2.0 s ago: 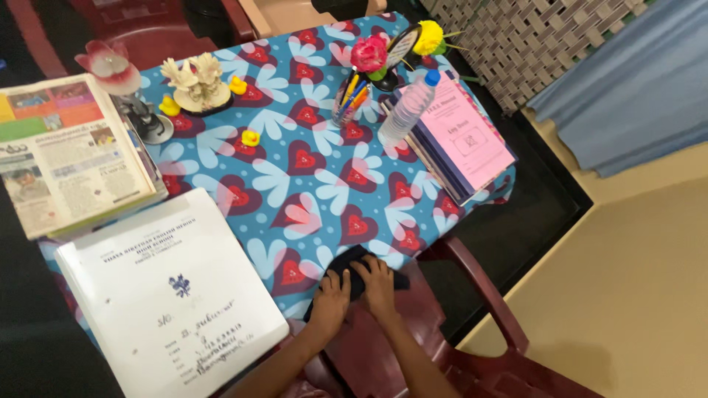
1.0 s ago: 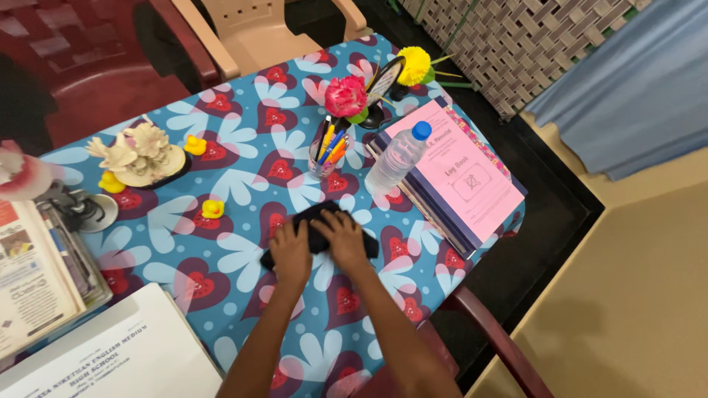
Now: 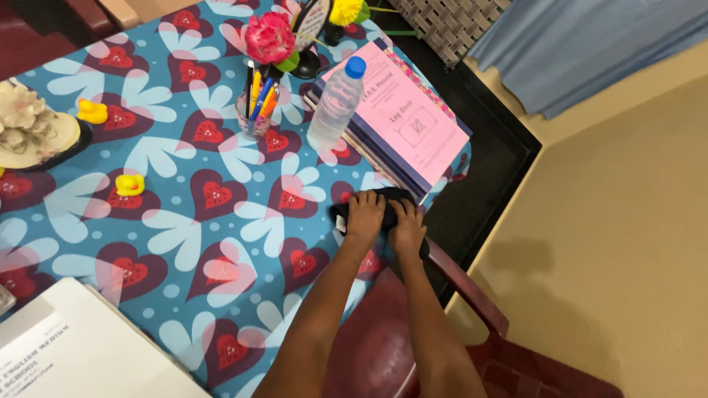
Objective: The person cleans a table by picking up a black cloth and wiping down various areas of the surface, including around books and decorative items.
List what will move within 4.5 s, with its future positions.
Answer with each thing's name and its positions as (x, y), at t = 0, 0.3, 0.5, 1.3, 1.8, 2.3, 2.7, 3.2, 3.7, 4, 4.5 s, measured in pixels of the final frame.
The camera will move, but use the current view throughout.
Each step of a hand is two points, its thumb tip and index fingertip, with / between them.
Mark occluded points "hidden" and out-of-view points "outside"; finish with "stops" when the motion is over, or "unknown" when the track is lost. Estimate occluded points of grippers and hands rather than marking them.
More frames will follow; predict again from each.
black cloth: (383, 216) (374, 242) (354, 270) (293, 332) outside outside outside outside outside outside outside
left hand: (376, 209)/(377, 193) (367, 243)/(375, 227) (345, 274)/(354, 254) (286, 340)/(289, 322) outside outside outside outside outside outside outside
right hand: (398, 226)/(391, 201) (390, 264)/(384, 236) (373, 288)/(367, 262) (307, 351)/(305, 321) outside outside outside outside outside outside outside

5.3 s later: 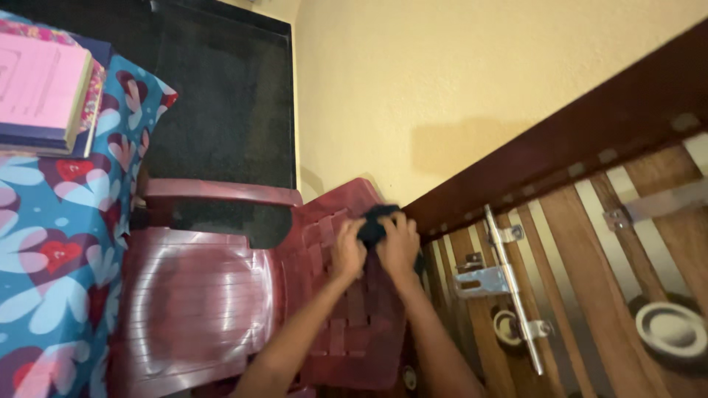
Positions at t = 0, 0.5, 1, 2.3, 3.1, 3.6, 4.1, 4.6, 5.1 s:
black cloth: (378, 227) (366, 221) (375, 340) (349, 232) (353, 366) (371, 246) (329, 218) (286, 224) (189, 209)
left hand: (356, 242)/(363, 222) (347, 245)/(346, 223) (352, 360)/(361, 334) (334, 254)/(330, 234) (332, 381)/(338, 360) (363, 264)/(354, 242) (319, 237)/(316, 213) (283, 225)/(283, 217) (184, 224)/(177, 202)
right hand: (387, 241)/(380, 221) (365, 232)/(354, 214) (382, 366)/(375, 338) (347, 233)/(338, 220) (359, 379)/(355, 365) (381, 248)/(374, 235) (334, 221)/(331, 210) (305, 236)/(300, 213) (211, 211)/(191, 191)

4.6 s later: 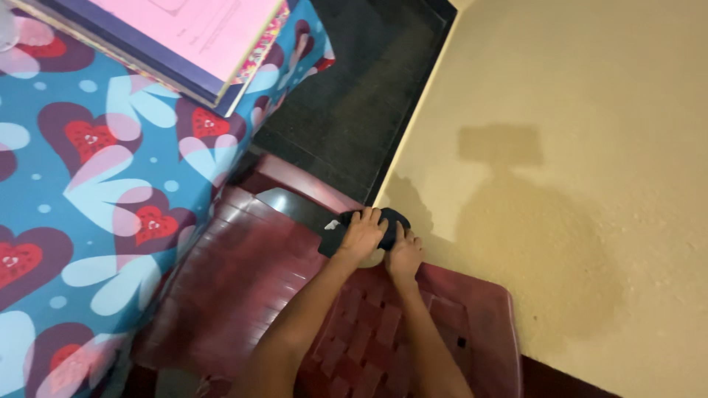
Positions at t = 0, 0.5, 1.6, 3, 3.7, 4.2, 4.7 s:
black cloth: (379, 229) (297, 172) (398, 234) (441, 351) (431, 336) outside (424, 303)
left hand: (377, 230)/(381, 220) (285, 186)/(290, 160) (392, 237)/(394, 230) (423, 365)/(430, 341) (411, 353)/(414, 329) outside (407, 318)/(407, 294)
right hand: (393, 250)/(399, 223) (317, 185)/(307, 154) (411, 233)/(415, 230) (462, 369)/(455, 347) (441, 345)/(434, 326) outside (431, 307)/(431, 291)

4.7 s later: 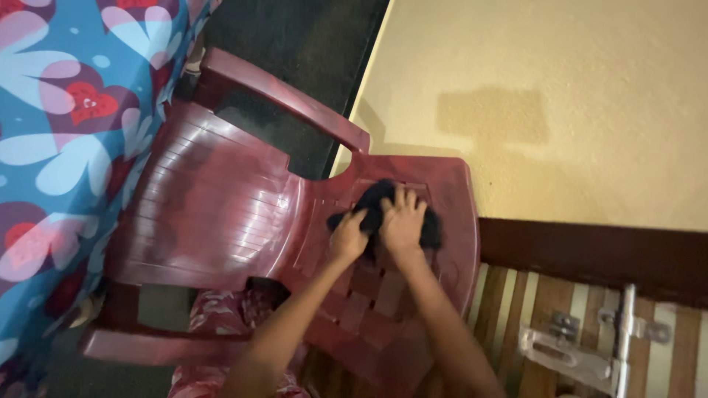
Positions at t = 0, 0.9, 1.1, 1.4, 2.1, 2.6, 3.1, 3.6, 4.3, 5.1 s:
black cloth: (379, 214) (314, 212) (322, 218) (353, 235) (361, 254) (304, 250) (269, 176) (248, 178) (216, 181) (197, 171)
left hand: (365, 233)/(364, 210) (311, 225)/(309, 220) (321, 233)/(318, 227) (354, 252)/(348, 249) (362, 264)/(354, 263) (301, 252)/(298, 256) (276, 183)/(273, 173) (163, 146)/(151, 133) (223, 194)/(213, 174) (179, 212)/(160, 202)
right hand: (386, 215)/(385, 200) (319, 218)/(311, 204) (329, 219)/(326, 214) (356, 231)/(352, 231) (361, 240)/(358, 239) (304, 242)/(299, 239) (290, 174)/(289, 161) (184, 137)/(177, 113) (250, 192)/(224, 173) (166, 195)/(154, 181)

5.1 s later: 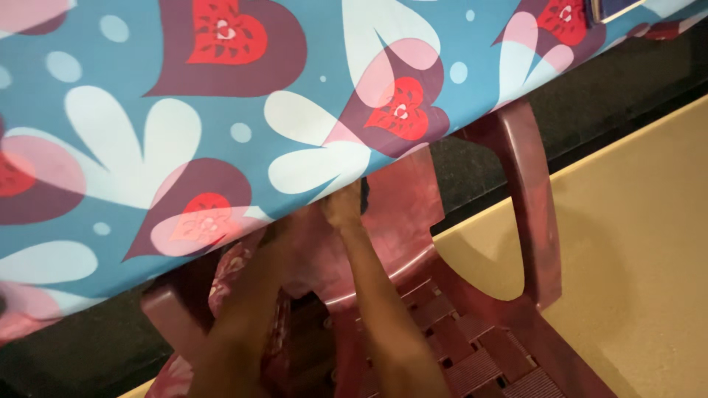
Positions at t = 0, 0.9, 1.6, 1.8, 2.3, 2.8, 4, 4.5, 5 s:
black cloth: (361, 197) (354, 243) (305, 226) (323, 243) (260, 362) (221, 368) (166, 327) outside outside
left hand: (311, 213)/(307, 189) (350, 258)/(349, 253) (292, 214)/(287, 205) (328, 257)/(326, 253) (219, 336)/(221, 322) outside/(227, 350) (129, 353)/(168, 311) outside outside
right hand: (318, 189)/(322, 169) (344, 292)/(357, 268) (289, 259)/(296, 236) (321, 289)/(328, 268) (284, 372)/(278, 348) outside/(247, 366) (155, 362)/(166, 327) outside outside

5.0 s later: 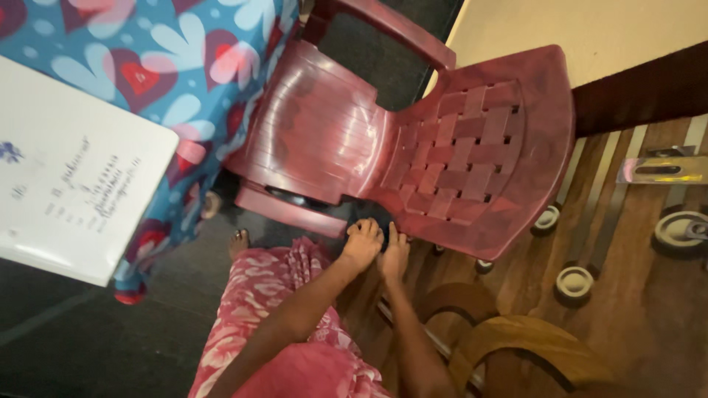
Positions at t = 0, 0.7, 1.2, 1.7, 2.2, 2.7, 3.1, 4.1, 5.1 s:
black cloth: (374, 221) (259, 209) (260, 205) (359, 209) (459, 217) (478, 203) (502, 156) (517, 51) (492, 174)
left hand: (375, 242)/(375, 228) (250, 226)/(262, 209) (257, 225)/(262, 207) (360, 230)/(362, 221) (423, 233)/(448, 210) (456, 225)/(482, 200) (489, 174)/(510, 150) (505, 74)/(522, 44) (465, 196)/(492, 174)
right hand: (380, 245)/(392, 222) (262, 232)/(277, 211) (263, 235)/(275, 204) (367, 243)/(373, 221) (455, 249)/(471, 227) (477, 234)/(499, 211) (504, 180)/(529, 153) (528, 75)/(534, 44) (484, 206)/(504, 178)

